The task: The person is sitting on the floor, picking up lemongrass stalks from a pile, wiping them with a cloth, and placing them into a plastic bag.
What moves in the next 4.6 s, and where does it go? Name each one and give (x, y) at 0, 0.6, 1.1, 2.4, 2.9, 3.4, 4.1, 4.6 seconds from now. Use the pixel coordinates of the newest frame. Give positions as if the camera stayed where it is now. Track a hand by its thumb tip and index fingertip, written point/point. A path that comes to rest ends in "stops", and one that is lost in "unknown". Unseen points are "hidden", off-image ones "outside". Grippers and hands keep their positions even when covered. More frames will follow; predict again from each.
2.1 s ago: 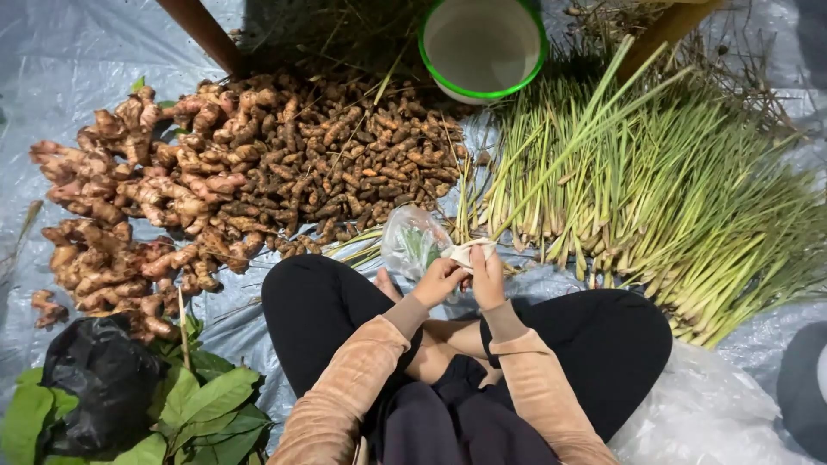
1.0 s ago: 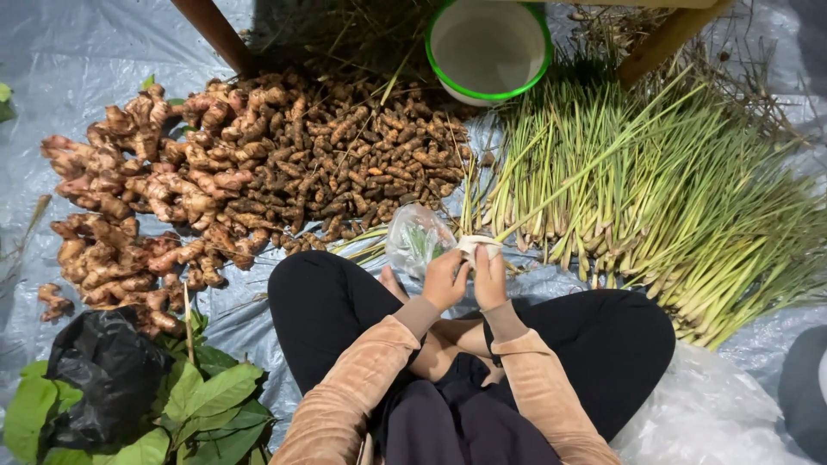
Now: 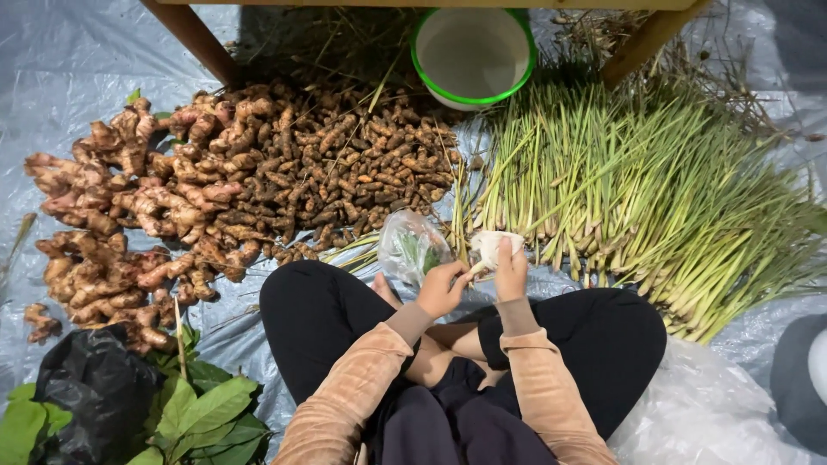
white cloth: (495, 245) (494, 254) (605, 245) (519, 246) (617, 251) (670, 263) (491, 255) (495, 252)
lemongrass stalk: (569, 204) (576, 195) (624, 248) (597, 211) (641, 255) (640, 280) (622, 172) (621, 165)
left hand: (469, 273)/(466, 283) (474, 279)/(471, 290) (479, 293)/(475, 302) (473, 280)/(472, 295) (476, 294)/(475, 305) (474, 297)/(476, 305) (478, 272)/(486, 288) (486, 419)/(555, 390)
right hand: (507, 242)/(504, 237) (500, 247)/(493, 247) (628, 241)/(626, 237) (533, 243)/(522, 248) (641, 248)/(631, 240) (693, 268)/(678, 261) (499, 256)/(489, 256) (498, 258)/(490, 254)

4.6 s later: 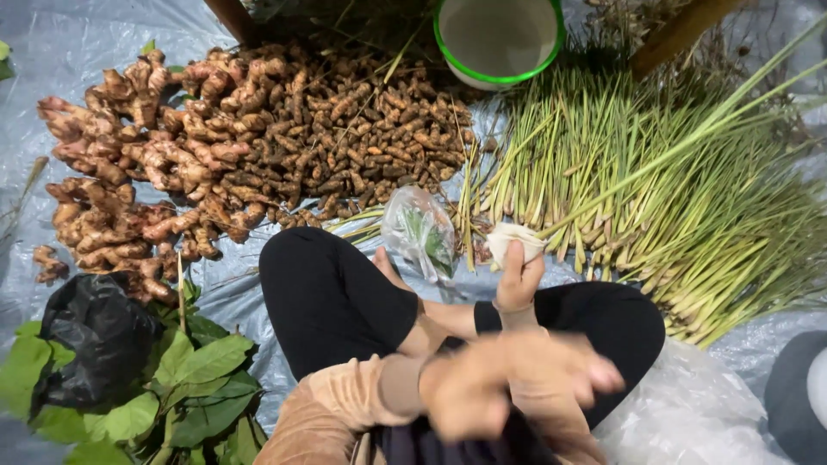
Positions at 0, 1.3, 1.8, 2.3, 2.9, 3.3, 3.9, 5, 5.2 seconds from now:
white cloth: (514, 242) (499, 235) (529, 240) (518, 242) (604, 241) (525, 237) (505, 239) (553, 233) (636, 251)
lemongrass stalk: (659, 161) (616, 165) (666, 163) (661, 154) (643, 243) (627, 189) (605, 189) (611, 223) (613, 268)
left hand: (505, 411)/(579, 389) (443, 405)/(579, 393) (520, 269)/(542, 259) (508, 263)/(505, 271) (470, 295)/(470, 306) (480, 269)/(480, 280) (473, 271)/(469, 284) (474, 278)/(474, 289) (474, 293)/(476, 300)
right hand: (517, 247)/(509, 243) (507, 232)/(493, 239) (537, 252)/(523, 251) (530, 244)/(520, 231) (636, 234)/(624, 222) (532, 231)/(529, 224) (509, 237)/(508, 236) (567, 222)/(568, 226) (657, 254)/(654, 244)

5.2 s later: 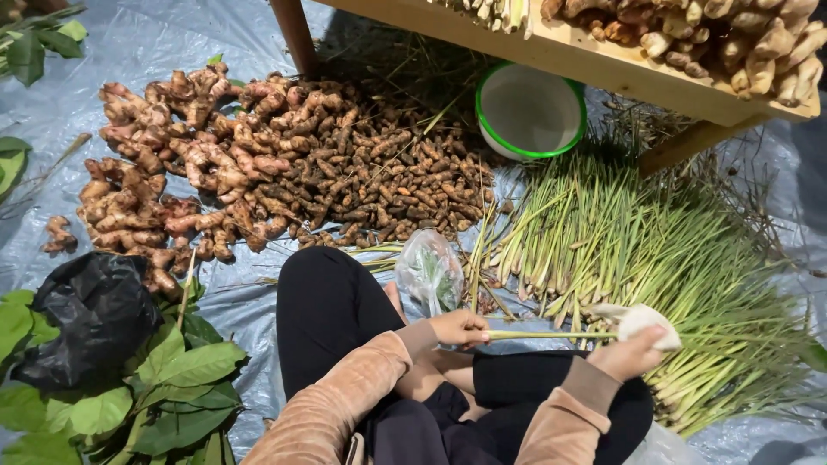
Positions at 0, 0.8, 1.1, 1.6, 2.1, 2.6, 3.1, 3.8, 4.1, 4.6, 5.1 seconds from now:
white cloth: (642, 324) (755, 440) (595, 311) (495, 292) (613, 314) (593, 310) (586, 308) (709, 333) outside (727, 415) outside
lemongrass stalk: (620, 336) (613, 337) (608, 226) (598, 232) (440, 80) outside hidden hidden hidden hidden hidden
left hand: (485, 338)/(485, 345) (474, 303)/(476, 308) (469, 287)/(478, 291) (479, 304)/(481, 313) (417, 188)/(432, 178) outside outside (508, 298)/(506, 300) (498, 299)/(501, 304) (503, 304)/(506, 310) (506, 304)/(508, 311)
right hand: (662, 330)/(658, 321) outside (613, 324)/(608, 313) (494, 300)/(494, 290) (626, 321)/(622, 310) (606, 314)/(603, 307) (600, 311)/(595, 306) (745, 345)/(728, 338) outside (735, 410)/(730, 421) outside

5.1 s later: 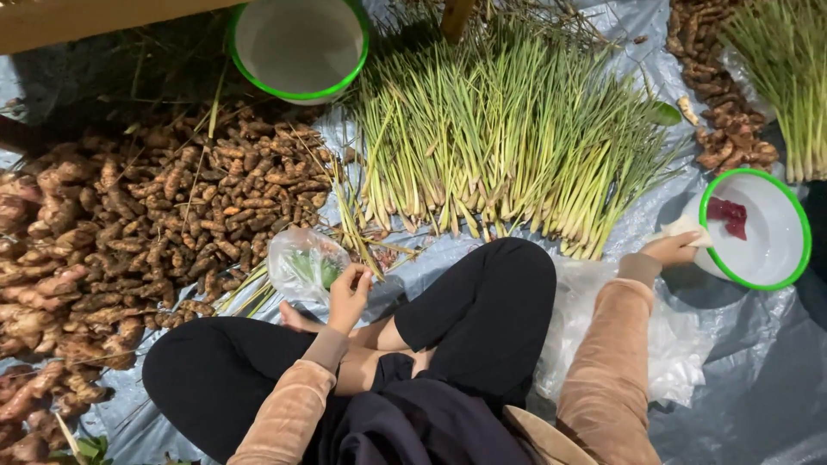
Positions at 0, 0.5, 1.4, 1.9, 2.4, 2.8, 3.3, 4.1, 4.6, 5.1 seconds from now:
white cloth: (686, 231) (595, 232) (564, 258) (372, 238) (364, 257) (372, 252) (377, 248) (377, 246) (387, 241) (381, 253)
lemongrass stalk: hidden hidden (563, 269) (374, 119) (340, 130) (372, 128) (390, 151) (396, 161) (408, 154) (385, 151)
left hand: (367, 273)/(372, 277) (368, 277)/(373, 280) (375, 280)/(378, 282) (343, 261)/(362, 262) (348, 268)/(353, 278) (351, 267)/(357, 276) (358, 271)/(363, 287) (356, 276)/(352, 286) (361, 283)/(358, 282) (366, 282)/(370, 287)
right hand: (701, 232)/(689, 228) (583, 233)/(585, 246) (585, 255)/(563, 263) (369, 248)/(370, 246) (360, 266)/(361, 240) (372, 267)/(372, 247) (375, 249)/(376, 236) (364, 253)/(372, 242) (376, 244)/(384, 232) (368, 249)/(388, 271)

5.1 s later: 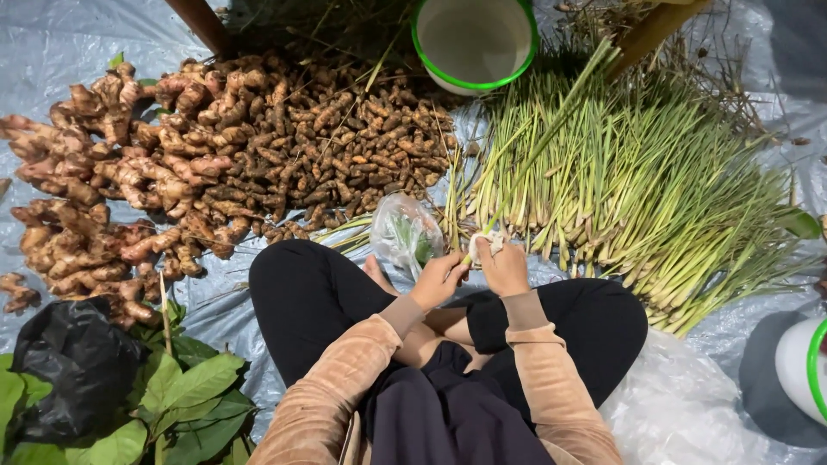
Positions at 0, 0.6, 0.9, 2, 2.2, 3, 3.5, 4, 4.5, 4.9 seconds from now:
white cloth: (487, 245) (475, 240) (469, 248) (490, 236) (520, 233) (457, 210) (480, 236) (564, 212) (661, 183) (546, 220)
lemongrass stalk: (536, 152) (522, 148) (514, 159) (541, 164) (588, 163) (375, 135) (522, 176) (559, 216) (579, 224) (498, 152)
left hand: (467, 266)/(468, 272) (461, 266)/(462, 276) (459, 265)/(462, 267) (466, 269)/(471, 281) (458, 259)/(466, 270) (458, 280)/(455, 276) (459, 272)/(460, 285) (463, 285)/(459, 294) (456, 286)/(456, 294) (440, 257)/(449, 263)
right hand: (479, 236)/(485, 265) (484, 234)/(477, 224) (469, 241)/(468, 240) (494, 229)/(502, 226) (528, 218)/(536, 222) (465, 229)/(456, 217) (490, 233)/(489, 232) (579, 209)/(577, 207) (681, 186)/(676, 173) (542, 218)/(525, 256)

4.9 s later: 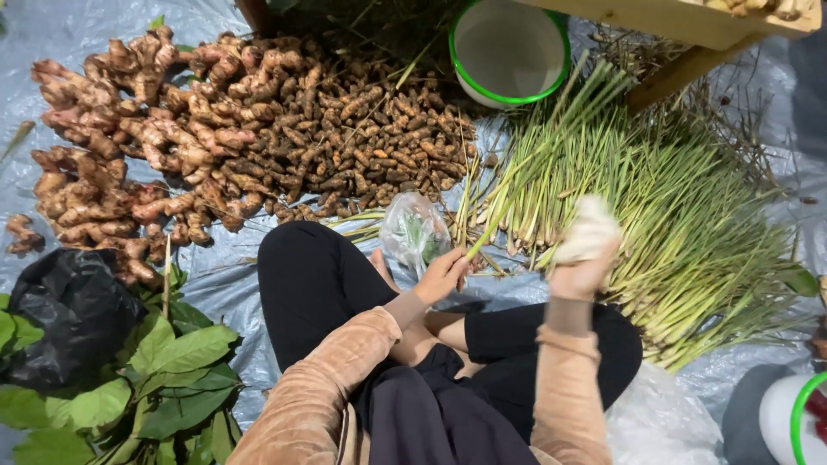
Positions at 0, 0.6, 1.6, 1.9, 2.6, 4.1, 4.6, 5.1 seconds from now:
white cloth: (588, 231) (492, 247) (577, 239) (644, 255) (569, 224) (488, 246) (469, 248) (470, 241)
lemongrass stalk: (536, 161) (548, 172) (594, 233) (628, 259) (570, 199) (586, 189) (592, 190) (561, 161)
left hand: (466, 258)/(473, 265) (462, 251)/(467, 253) (481, 268)/(482, 266) (482, 269)/(482, 264) (468, 253)/(474, 249) (462, 253)/(467, 268) stops
right hand: (584, 229)/(562, 264) (508, 225)/(488, 233) (598, 226)/(594, 226) (677, 247)/(667, 243) (554, 230)/(563, 233) (493, 239)/(481, 238) (476, 247)/(467, 249) (477, 248)/(470, 237)

